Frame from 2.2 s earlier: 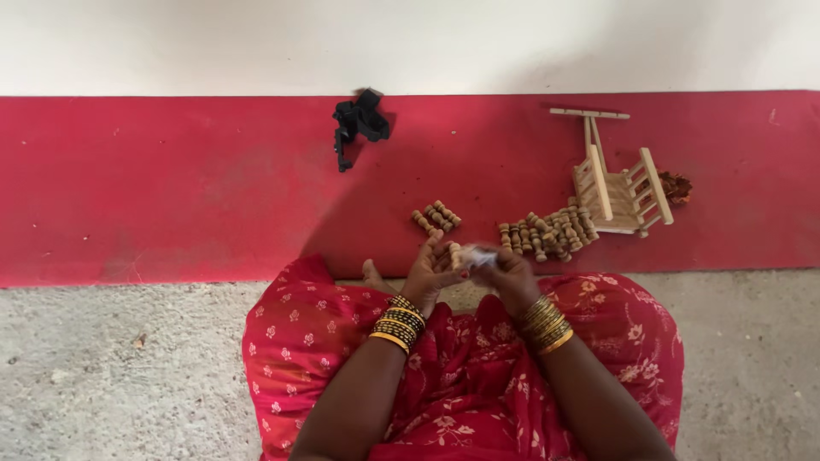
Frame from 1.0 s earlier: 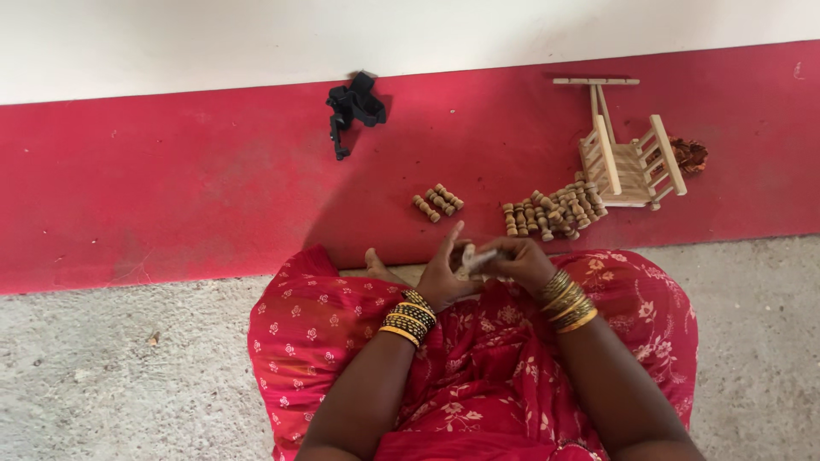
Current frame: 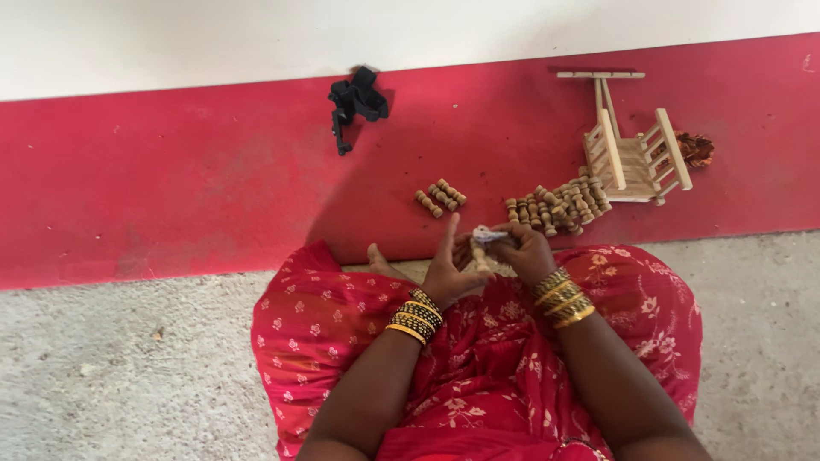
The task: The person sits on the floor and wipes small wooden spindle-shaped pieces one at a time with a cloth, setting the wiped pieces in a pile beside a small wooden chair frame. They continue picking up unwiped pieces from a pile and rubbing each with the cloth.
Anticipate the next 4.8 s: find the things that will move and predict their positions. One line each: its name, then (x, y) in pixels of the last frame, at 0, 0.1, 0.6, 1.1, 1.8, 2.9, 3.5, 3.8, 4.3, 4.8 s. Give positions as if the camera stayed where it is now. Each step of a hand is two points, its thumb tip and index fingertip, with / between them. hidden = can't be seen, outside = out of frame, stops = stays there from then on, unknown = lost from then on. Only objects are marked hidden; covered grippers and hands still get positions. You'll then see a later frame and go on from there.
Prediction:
white wiping cloth: (488, 236) (486, 244) (483, 239) (484, 236) (488, 234) (660, 177) (633, 176) (624, 173) (595, 177) (505, 218)
small wooden spindle: (479, 255) (464, 241) (466, 236) (464, 238) (466, 237) (472, 246) (545, 210) stops
small wooden spindle: (429, 204) (429, 204) (429, 204) (429, 204) (429, 204) (429, 204) (429, 204) (429, 204) (438, 203) (488, 228)
left hand: (489, 276)/(452, 214) (474, 259)/(444, 216) (455, 242)/(467, 228) (451, 239)/(472, 231) (450, 242)/(468, 233) (477, 254)/(461, 237) (547, 229)/(531, 183) (474, 213)/(440, 169) (462, 208)/(418, 184) (476, 229)/(489, 225)
right hand: (494, 244)/(491, 234) (485, 255)/(481, 250) (481, 242)/(486, 240) (478, 244)/(483, 235) (480, 242)/(486, 235) (662, 172)/(661, 163) (639, 170)/(635, 170) (630, 167)/(626, 167) (598, 169)/(593, 165) (498, 224)/(501, 219)

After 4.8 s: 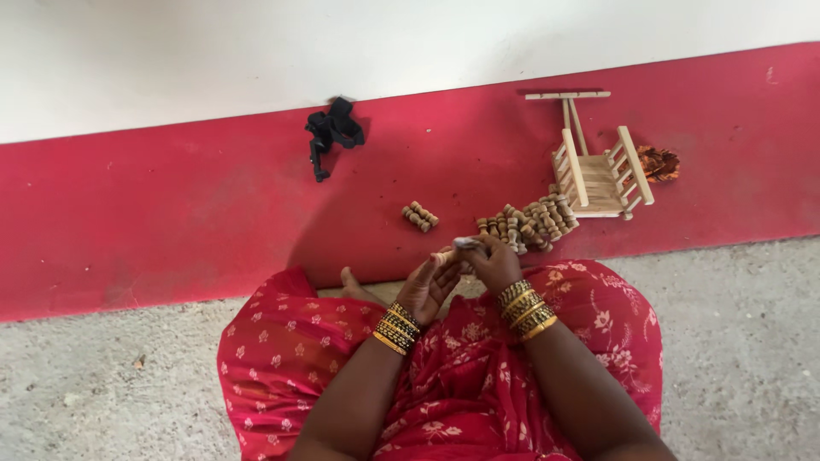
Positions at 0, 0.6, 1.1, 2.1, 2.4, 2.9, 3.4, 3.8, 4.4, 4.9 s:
white wiping cloth: (469, 245) (460, 258) (461, 258) (463, 281) (462, 269) (565, 195) (552, 196) (547, 197) (515, 215) (454, 252)
small wooden spindle: (447, 256) (441, 263) (442, 267) (449, 268) (453, 285) (467, 263) (488, 232) stops
small wooden spindle: (416, 219) (416, 219) (416, 219) (416, 219) (416, 219) (416, 219) (416, 219) (418, 223) (428, 254) hidden
left hand: (434, 258)/(452, 252) (437, 260)/(451, 261) (443, 266)/(454, 256) (474, 296)/(434, 239) (477, 298)/(438, 238) (486, 284)/(457, 238) (487, 240)/(459, 195) (434, 236)/(400, 197) (413, 250)/(430, 254) (430, 256)/(442, 257)
right hand: (462, 250)/(467, 245) (461, 259)/(456, 254) (455, 266)/(457, 258) (462, 291)/(454, 287) (463, 277)/(455, 273) (555, 196)/(557, 189) (549, 196)/(551, 184) (544, 196)/(542, 189) (517, 214)/(518, 214) (452, 256)/(450, 249)

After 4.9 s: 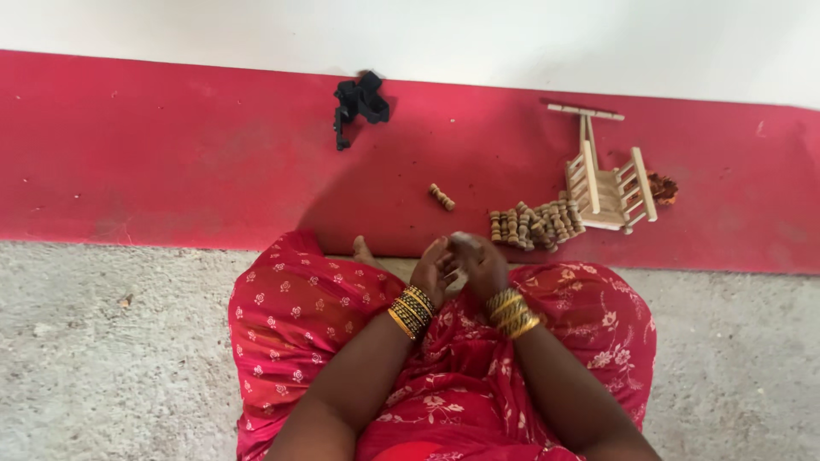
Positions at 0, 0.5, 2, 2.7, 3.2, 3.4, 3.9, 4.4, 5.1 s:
white wiping cloth: (465, 241) (482, 243) (474, 253) (482, 251) (490, 243) (537, 215) (599, 204) (588, 201) (560, 204)
small wooden spindle: hidden hidden (472, 267) (479, 273) (485, 272) (458, 254) (490, 242) (498, 226) (498, 226)
small wooden spindle: (442, 196) (442, 196) (442, 196) (442, 196) (442, 196) (442, 196) (442, 196) (442, 196) (452, 222)
left hand: (441, 241)/(451, 245) (454, 241)/(460, 242) (479, 283)/(453, 227) (480, 287)/(464, 229) (481, 291)/(472, 236) (467, 273)/(448, 233) (489, 262)/(484, 215) (466, 234)/(459, 189) (448, 222)/(449, 215)
right hand: (464, 243)/(461, 237) (478, 244)/(476, 247) (475, 261)/(469, 251) (480, 262)/(472, 253) (484, 245)/(480, 237) (532, 211)/(529, 207) (596, 203)/(595, 198) (588, 197)/(586, 193) (561, 201)/(554, 200)

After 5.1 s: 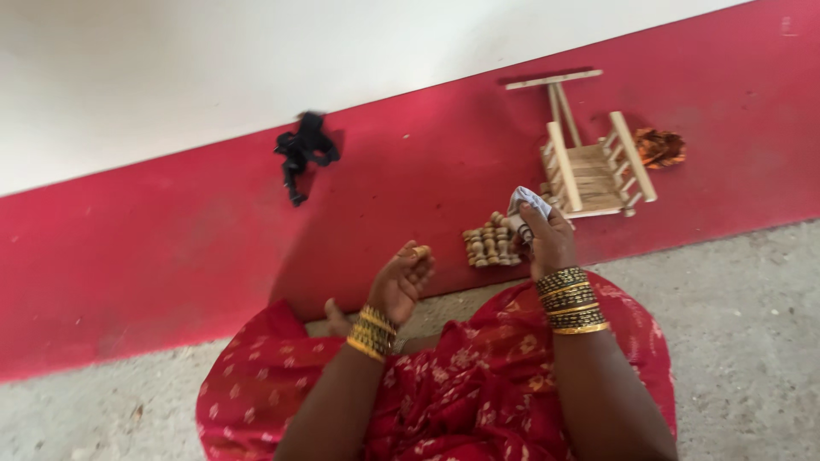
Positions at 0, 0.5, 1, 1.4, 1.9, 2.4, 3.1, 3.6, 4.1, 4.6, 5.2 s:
white wiping cloth: (528, 207) (445, 263) (441, 272) (454, 271) (441, 291) (446, 272) (459, 265) (587, 227) hidden hidden (512, 209)
small wooden spindle: (418, 254) (425, 279) (425, 283) (440, 286) (426, 278) (452, 302) (450, 291) (435, 272) (462, 270) (433, 250) hidden
pile of wooden spindles: (504, 239) (504, 239) (504, 239) (504, 239) (504, 239) (504, 239) (504, 239) (504, 239) (498, 233) (459, 230) (418, 231)
small wooden spindle: hidden hidden hidden hidden hidden hidden hidden hidden hidden (488, 199) (435, 152)
left hand: (411, 257)/(415, 245) (414, 288)/(420, 267) (424, 292)/(428, 263) (450, 303)/(402, 247) (450, 300)/(396, 248) (464, 320)/(415, 250) (463, 309)/(422, 250) (452, 269)/(439, 249) (472, 256)/(456, 241) (449, 249)/(431, 238) (404, 237)/(377, 236)
right hand: (527, 205)/(521, 204) (439, 266)/(437, 265) (440, 272)/(438, 268) (443, 280)/(445, 271) (436, 295)/(430, 283) (444, 279)/(437, 273) (453, 268)/(455, 262) (573, 242)/(583, 222) (537, 253)/(539, 206) (477, 249)/(495, 210) (504, 213)/(515, 196)

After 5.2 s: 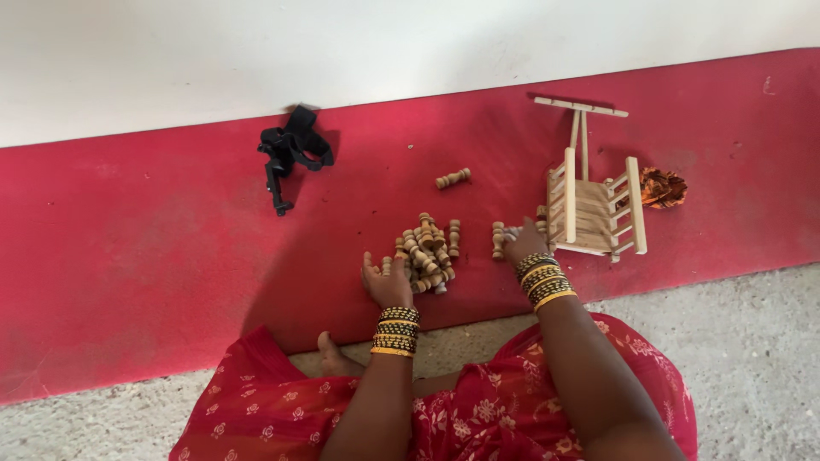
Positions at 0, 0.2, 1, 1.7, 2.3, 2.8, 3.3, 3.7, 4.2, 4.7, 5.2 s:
white wiping cloth: (512, 234) (524, 232) (499, 238) (465, 198) (437, 166) (438, 175) (541, 174) (516, 211) (480, 264) (497, 259) (510, 228)
pile of wooden spindles: (423, 255) (425, 254) (424, 253) (387, 241) (385, 249) stops
small wooden spindle: (452, 178) (452, 178) (452, 178) (452, 178) (429, 143) (428, 159) (306, 202) stops
small wooden spindle: hidden hidden hidden (362, 200) (341, 169) stops
wooden toy cart frame: (591, 213) (591, 213) (591, 213) (591, 213) (591, 213) (591, 213) (591, 213) (571, 235) (513, 256) stops
left hand: (399, 256)/(367, 251) (395, 252)/(363, 249) (376, 257)/(371, 261) (355, 255)/(343, 262) (368, 249)/(355, 252) (370, 247)/(358, 250) (368, 246)/(361, 244) (428, 247)/(407, 231) (480, 295)/(474, 256) (480, 296)/(480, 262) (498, 283)/(480, 251)
right hand: (505, 239)/(516, 221) (518, 233)/(536, 222) (493, 249)/(500, 221) (434, 216)/(426, 187) (436, 165)/(431, 143) (438, 171)/(435, 161) (546, 174)/(542, 184) (531, 233)/(543, 243) (491, 257)/(476, 257) (504, 270)/(501, 259) (508, 234)/(505, 241)

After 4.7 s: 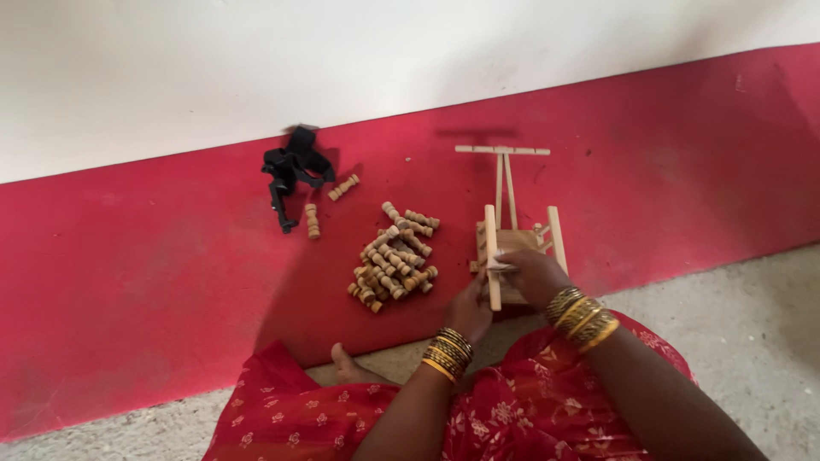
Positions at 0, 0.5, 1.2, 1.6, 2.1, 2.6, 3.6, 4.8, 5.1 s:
white wiping cloth: (500, 264) (510, 233) (525, 231) (562, 214) (558, 277) (531, 278) (589, 246) (565, 254) (535, 249)
wooden toy cart frame: (519, 260) (518, 257) (518, 260) (520, 265) (518, 262) (522, 244) (588, 211) (586, 217) (586, 217)
left hand: (486, 301)/(483, 267) (503, 287)/(483, 257) (500, 289)/(486, 261) (500, 290)/(483, 264) (498, 285)/(487, 263) (497, 256)/(501, 257) (562, 225)/(543, 212) (469, 345)/(444, 350) (468, 319)/(455, 315)
right hand: (507, 274)/(503, 263) (508, 238)/(505, 245) (525, 242)/(520, 244) (558, 223)/(560, 220) (558, 289)/(560, 302) (540, 286)/(540, 281) (612, 249)/(618, 238) (568, 248)/(567, 240) (545, 243)/(535, 231)

